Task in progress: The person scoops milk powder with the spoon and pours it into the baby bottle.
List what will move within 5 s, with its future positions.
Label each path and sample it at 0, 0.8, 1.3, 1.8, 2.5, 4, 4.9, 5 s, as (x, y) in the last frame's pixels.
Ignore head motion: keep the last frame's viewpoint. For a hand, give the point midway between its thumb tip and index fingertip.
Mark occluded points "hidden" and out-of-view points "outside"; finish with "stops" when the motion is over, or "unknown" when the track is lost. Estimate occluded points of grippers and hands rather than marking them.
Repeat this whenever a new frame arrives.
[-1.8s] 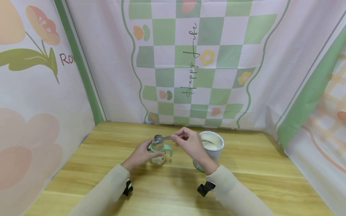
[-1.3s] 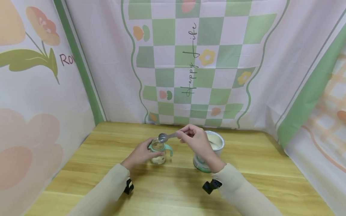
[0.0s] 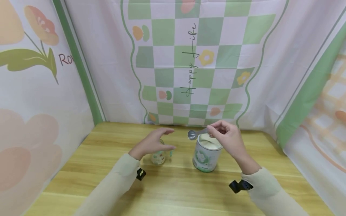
metal measuring spoon: (199, 133) (213, 136) (215, 141) (216, 140) (216, 143) (212, 143) (212, 140) (212, 139)
left hand: (182, 139) (200, 143) (209, 141) (216, 141) (218, 143) stops
right hand: (216, 129) (228, 131) (228, 136) (226, 136) (225, 141) (223, 138) (228, 135) (229, 134)

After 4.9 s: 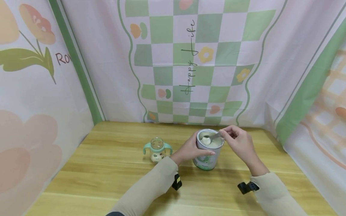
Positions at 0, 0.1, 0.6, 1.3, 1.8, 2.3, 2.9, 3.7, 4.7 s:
metal measuring spoon: (212, 138) (212, 137) (216, 136) (217, 139) (218, 137) (217, 135) (212, 133) (198, 131) (176, 132)
left hand: (218, 142) (218, 141) (217, 141) (216, 141) (217, 141) (215, 140) (204, 134) (192, 131) (169, 140)
right hand: (228, 133) (230, 132) (235, 131) (235, 133) (236, 131) (236, 129) (231, 127) (216, 124) (195, 128)

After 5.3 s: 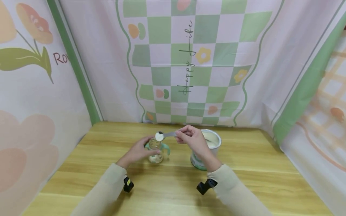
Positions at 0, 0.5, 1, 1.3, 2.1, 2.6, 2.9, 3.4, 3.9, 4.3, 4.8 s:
metal measuring spoon: (166, 135) (162, 138) (161, 139) (161, 140) (161, 142) (161, 144) (161, 144) (161, 143) (161, 143) (162, 140) (167, 138)
right hand: (184, 133) (179, 135) (176, 138) (174, 139) (173, 144) (173, 148) (174, 150) (174, 149) (174, 147) (176, 142) (181, 139)

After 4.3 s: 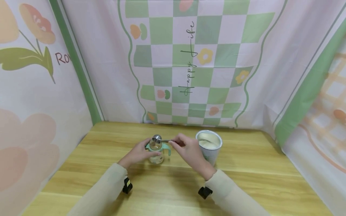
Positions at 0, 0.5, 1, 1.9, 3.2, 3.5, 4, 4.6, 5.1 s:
metal measuring spoon: (163, 140) (168, 139) (173, 136) (191, 132) (215, 137) (215, 140) (213, 141) (210, 141) (207, 141)
left hand: (166, 145) (167, 146) (167, 144) (174, 141) (202, 139) (205, 140) (212, 142) stops
right hand: (177, 143) (182, 140) (189, 137) (209, 132) (230, 136) (228, 138) (224, 138) (221, 138) (217, 139)

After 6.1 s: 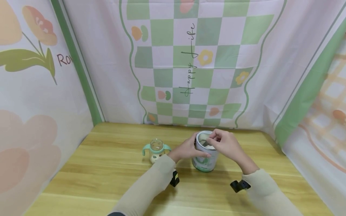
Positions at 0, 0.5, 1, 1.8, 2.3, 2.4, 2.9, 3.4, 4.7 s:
metal measuring spoon: (207, 143) (209, 141) (211, 140) (213, 138) (213, 138) (213, 138) (213, 137) (213, 136) (205, 132)
left hand: (215, 143) (215, 143) (215, 143) (215, 143) (215, 143) (216, 143) (213, 142) (207, 139) (187, 131)
right hand: (215, 141) (221, 138) (227, 135) (232, 133) (232, 132) (232, 132) (232, 132) (232, 131) (224, 129)

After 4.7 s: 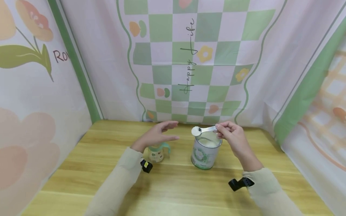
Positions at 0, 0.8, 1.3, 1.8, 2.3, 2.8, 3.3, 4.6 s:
metal measuring spoon: (204, 130) (188, 131) (176, 132) (166, 134) (163, 135) (162, 138) (161, 140) (161, 143)
left hand: (186, 129) (170, 134) (166, 140) (166, 144) stops
right hand: (223, 127) (208, 129) (196, 129) (186, 131) (180, 132) (176, 135) (172, 140) (172, 149)

